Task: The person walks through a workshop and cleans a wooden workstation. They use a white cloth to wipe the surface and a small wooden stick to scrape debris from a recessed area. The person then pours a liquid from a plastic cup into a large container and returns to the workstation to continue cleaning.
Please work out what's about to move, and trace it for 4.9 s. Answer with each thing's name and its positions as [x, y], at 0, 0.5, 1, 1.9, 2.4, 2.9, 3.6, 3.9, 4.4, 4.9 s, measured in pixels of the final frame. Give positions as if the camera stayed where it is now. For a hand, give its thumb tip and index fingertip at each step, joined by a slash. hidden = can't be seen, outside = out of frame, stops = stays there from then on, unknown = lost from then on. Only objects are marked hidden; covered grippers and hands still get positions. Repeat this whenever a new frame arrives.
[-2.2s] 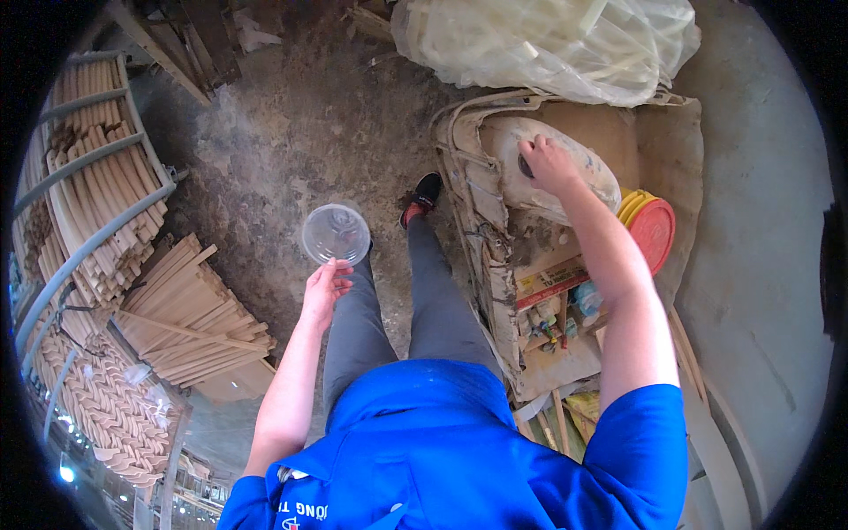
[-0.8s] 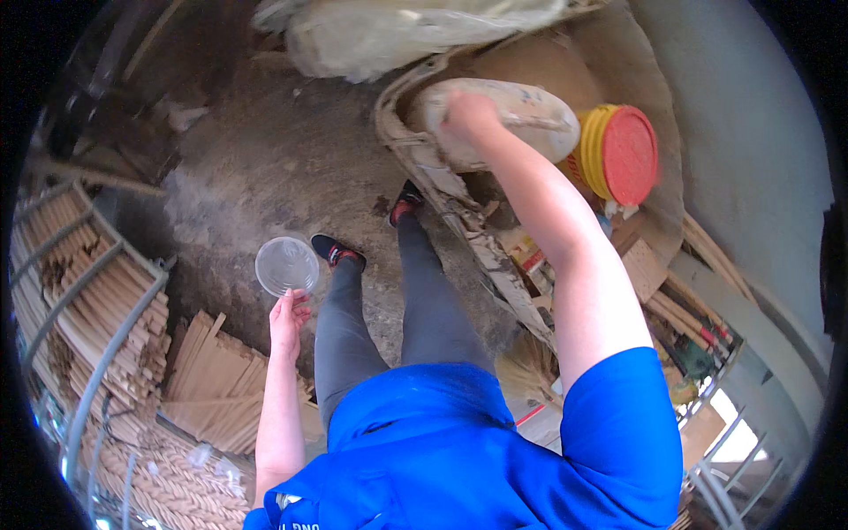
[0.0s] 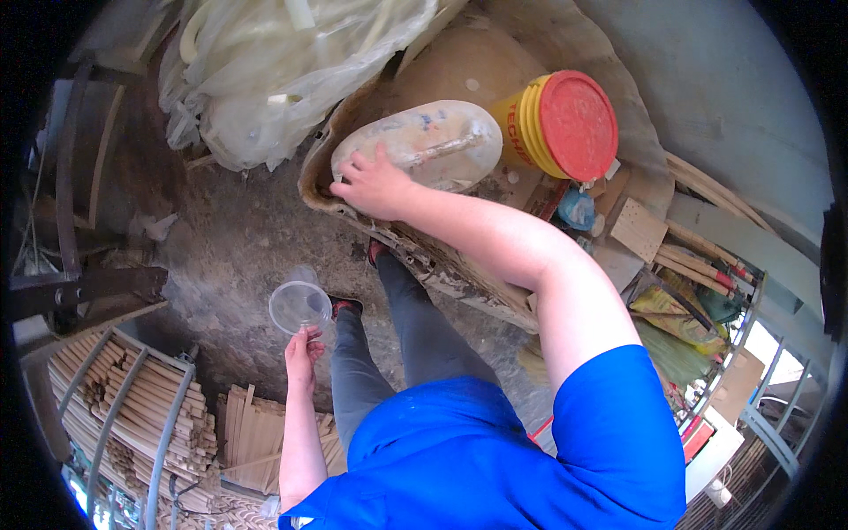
clear plastic cup: [299, 305] [293, 281] [280, 281] [237, 318] [256, 337] [260, 348] [261, 338] stops
large dirty white plastic jug: [421, 150] [421, 150] [421, 150] [412, 155] [413, 161] [407, 188] [345, 270] [333, 293] [323, 305] [310, 320]
small dark jug cap: [347, 180] [543, 133] [569, 145] [564, 152] [564, 152] hidden hidden hidden hidden hidden
left hand: [302, 327]/[316, 326] [294, 306]/[307, 310] [280, 302]/[286, 314] [238, 340]/[244, 348] [253, 357]/[256, 364] [260, 365]/[265, 367] [266, 348]/[272, 347] [272, 345]/[277, 346] [266, 343]/[273, 348] [264, 341]/[257, 331]
right hand: [353, 191]/[342, 185] [527, 125]/[551, 122] [560, 135]/[576, 130] [486, 130]/[451, 133] [508, 138]/[464, 129] [544, 160]/[476, 170] [466, 279]/[389, 273] [425, 306]/[364, 292] [402, 321]/[344, 307] [372, 336]/[318, 319]

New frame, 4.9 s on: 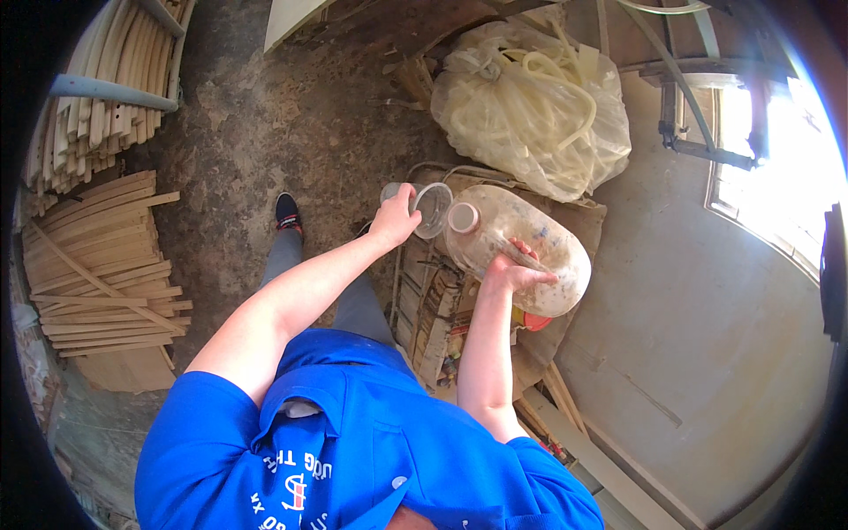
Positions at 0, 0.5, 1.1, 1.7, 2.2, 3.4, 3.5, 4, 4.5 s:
clear plastic cup: [424, 209] [420, 208] [417, 200] [414, 199] [409, 193] stops
large dirty white plastic jug: [518, 249] [516, 246] [512, 243] [511, 239] stops
left hand: [417, 208]/[412, 197] [409, 206]/[417, 184] [410, 206]/[418, 178] [406, 206]/[415, 177] [402, 203]/[410, 175] stops
right hand: [558, 282]/[534, 255] [556, 276]/[531, 251] [552, 271]/[526, 243] [549, 266]/[521, 239] [536, 241]/[513, 234] [531, 236]/[507, 229] stops

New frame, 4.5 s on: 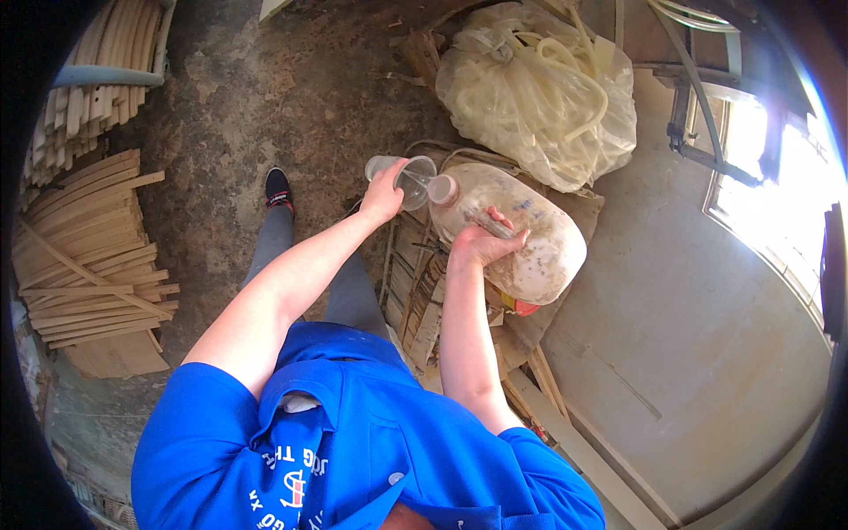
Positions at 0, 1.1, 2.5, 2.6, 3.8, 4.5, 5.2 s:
clear plastic cup: [407, 179] [405, 179] [422, 194] [409, 199] [437, 180] [465, 163] [463, 193]
large dirty white plastic jug: [509, 232] [508, 230] [525, 235] [519, 231] [499, 202] stops
small dark jug cap: hidden hidden hidden hidden [542, 292] [546, 287] [487, 268]
left hand: [398, 189]/[405, 158] [395, 187]/[402, 157] [402, 204]/[408, 171] [389, 214]/[393, 178] [439, 197]/[427, 153] [466, 178]/[465, 138] [453, 197]/[460, 165]
right hand: [531, 233]/[506, 224] [527, 230]/[503, 220] [567, 258]/[553, 254] [563, 257]/[549, 250] [536, 221]/[518, 217] [534, 281]/[542, 287] [466, 265]/[481, 257]

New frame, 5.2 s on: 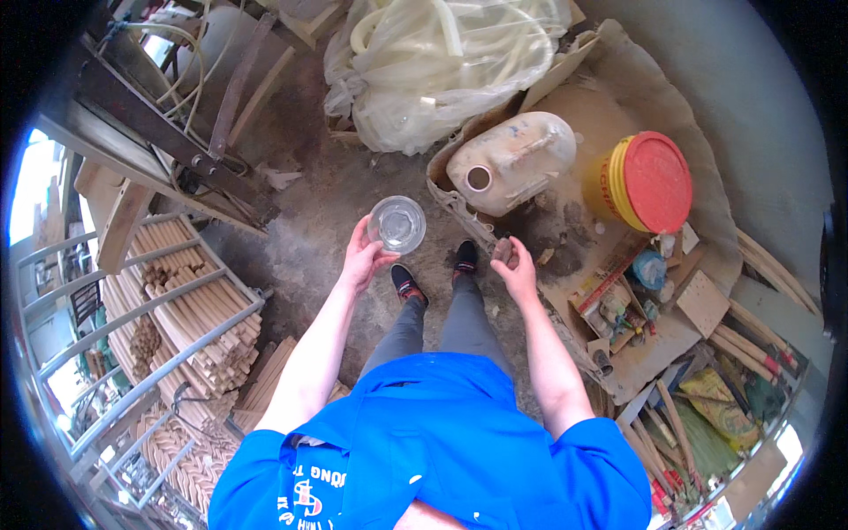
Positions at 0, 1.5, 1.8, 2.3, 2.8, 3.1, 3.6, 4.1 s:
clear plastic cup: [396, 225] [447, 189] [454, 186] [453, 184] [459, 186] [455, 186] [425, 203] [347, 283]
small dark jug cap: [504, 250] [553, 294] [557, 292] [558, 288] [562, 285] [560, 270] [483, 186] [468, 178]
left hand: [381, 243]/[370, 214] [432, 205]/[425, 174] [443, 200]/[438, 170] [441, 195]/[438, 167] [448, 191]/[445, 167] [441, 195]/[435, 166] [412, 221]/[398, 195] [341, 301]/[327, 285]
right hand: [493, 262]/[511, 236] [538, 299]/[552, 279] [542, 297]/[555, 279] [544, 292]/[555, 275] [546, 289]/[559, 273] [546, 275]/[557, 258] [495, 199]/[484, 172] [473, 180]/[492, 162]

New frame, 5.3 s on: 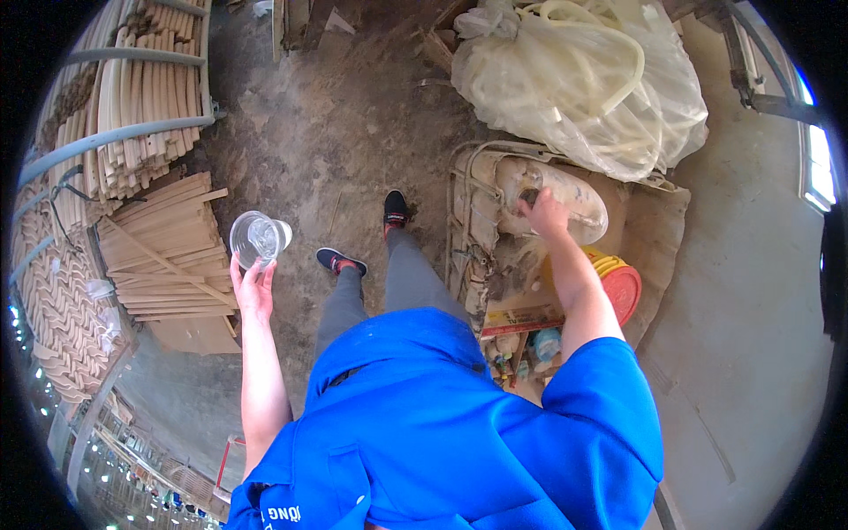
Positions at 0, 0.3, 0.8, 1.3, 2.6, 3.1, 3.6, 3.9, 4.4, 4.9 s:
clear plastic cup: [260, 238] [255, 247] [261, 277] [255, 302] [325, 459] [287, 470] [235, 471] [206, 465] [165, 444] [137, 429]
left hand: [258, 265]/[238, 250] [254, 274]/[236, 261] [260, 301]/[243, 286] [260, 322]/[242, 312] [327, 464]/[329, 462] [289, 473]/[294, 475] [237, 473]/[241, 475] [209, 468]/[212, 469] [167, 448]/[169, 448] [138, 433]/[140, 434]
right hand: [520, 205]/[545, 195] [520, 207]/[543, 188] [526, 213]/[539, 186] [524, 197]/[544, 173] [221, 360]/[223, 352] [198, 414]/[198, 408] [178, 392]/[180, 389] [158, 408]/[157, 404] [127, 394]/[121, 386] [92, 421]/[97, 427]

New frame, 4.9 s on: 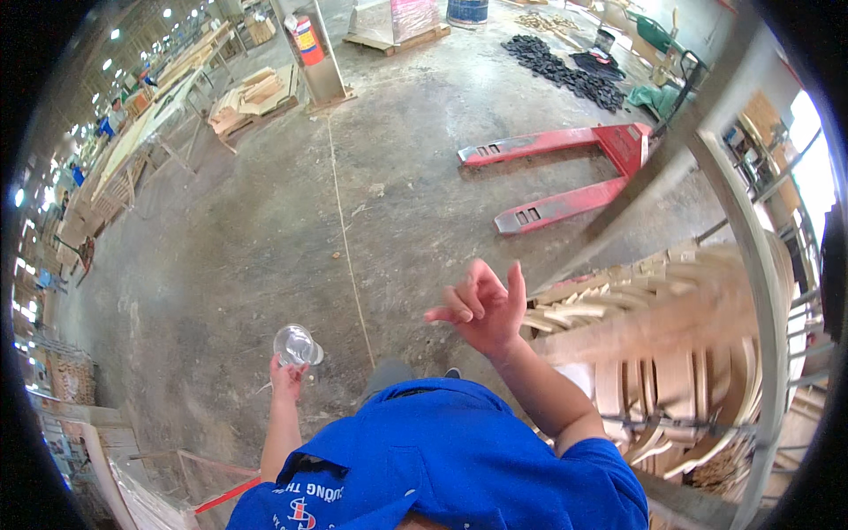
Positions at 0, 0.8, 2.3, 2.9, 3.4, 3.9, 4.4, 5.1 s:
clear plastic cup: [297, 347] [319, 138] [358, 35] [340, 20] [323, 19] [303, 17] [290, 15] [273, 15]
left hand: [293, 364]/[277, 348] [312, 144]/[304, 140] [357, 34]/[350, 37] [340, 19]/[333, 23] [325, 17]/[317, 22] [304, 16]/[299, 19] [290, 15]/[284, 19] [273, 14]/[269, 18]
right hand: [519, 263]/[478, 287] outside outside outside outside [366, 13]/[368, 13] [332, 6]/[333, 6] [316, 11]/[318, 11]

